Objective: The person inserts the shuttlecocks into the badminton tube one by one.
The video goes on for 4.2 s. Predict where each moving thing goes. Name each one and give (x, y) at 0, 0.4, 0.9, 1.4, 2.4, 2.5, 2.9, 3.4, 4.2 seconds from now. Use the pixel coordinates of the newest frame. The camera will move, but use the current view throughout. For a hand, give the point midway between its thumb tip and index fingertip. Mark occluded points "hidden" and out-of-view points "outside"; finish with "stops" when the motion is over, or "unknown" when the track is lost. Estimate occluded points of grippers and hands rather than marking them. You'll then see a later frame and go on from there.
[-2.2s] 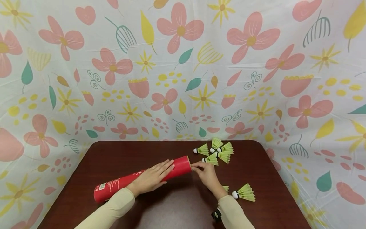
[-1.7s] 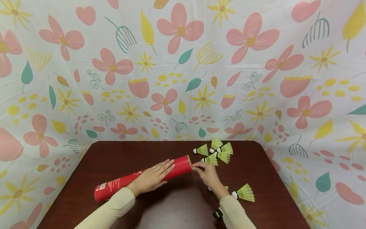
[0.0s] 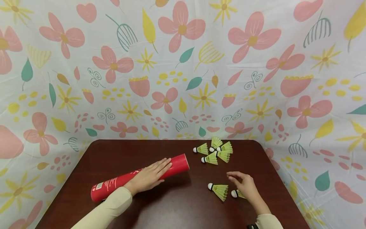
yellow shuttlecock: (219, 190) (219, 190) (216, 187) (211, 179) (204, 167) (202, 167) (197, 166) (193, 166) (192, 165)
right hand: (234, 176) (232, 186) (226, 182) (223, 173) (216, 161) (214, 161) (208, 160) (202, 159) (197, 159)

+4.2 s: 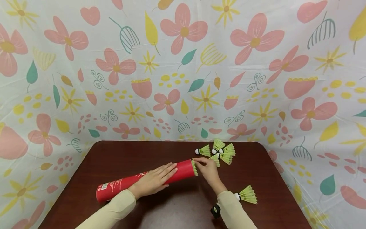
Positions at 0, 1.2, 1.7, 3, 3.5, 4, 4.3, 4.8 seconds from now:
right hand: (199, 160) (203, 170) (200, 171) (209, 170) (231, 171) (253, 176) (260, 183) (257, 193)

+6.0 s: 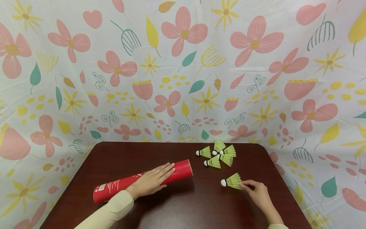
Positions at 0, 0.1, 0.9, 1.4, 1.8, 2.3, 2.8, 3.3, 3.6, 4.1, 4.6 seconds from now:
yellow shuttlecock: (232, 182) (231, 181) (218, 169) (209, 164) (203, 165) (199, 165) (197, 166) (195, 167) (196, 168) hidden hidden
right hand: (246, 185) (245, 184) (232, 172) (223, 168) (215, 168) (210, 169) (207, 170) (205, 171) (203, 171) stops

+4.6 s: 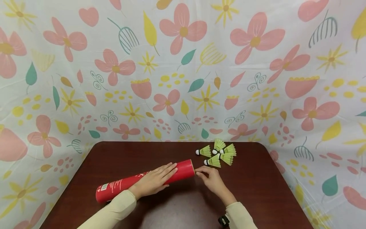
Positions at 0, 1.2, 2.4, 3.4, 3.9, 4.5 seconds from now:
yellow shuttlecock: (213, 161) (213, 161) (210, 164) (204, 164) (199, 164) (195, 165)
right hand: (201, 173) (226, 158) (223, 165) (217, 165) (212, 166) (205, 169)

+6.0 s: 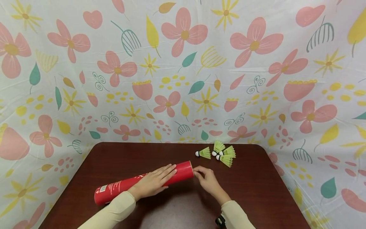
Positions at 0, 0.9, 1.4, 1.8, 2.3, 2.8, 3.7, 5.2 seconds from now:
yellow shuttlecock: (225, 160) (225, 160) (225, 160) (225, 160) (225, 160) (224, 160) (222, 162) (206, 163)
right hand: (198, 173) (207, 167) (224, 158) (235, 155) (238, 159) (234, 163) (234, 164) (218, 166)

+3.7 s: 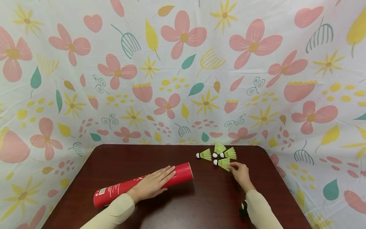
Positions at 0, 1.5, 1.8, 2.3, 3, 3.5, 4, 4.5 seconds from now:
yellow shuttlecock: (222, 163) (206, 165) (203, 166) (198, 168) (195, 169) (193, 169) (192, 170) hidden
right hand: (234, 166) (219, 168) (216, 170) (210, 171) (203, 173) (202, 173) (199, 175) (199, 176)

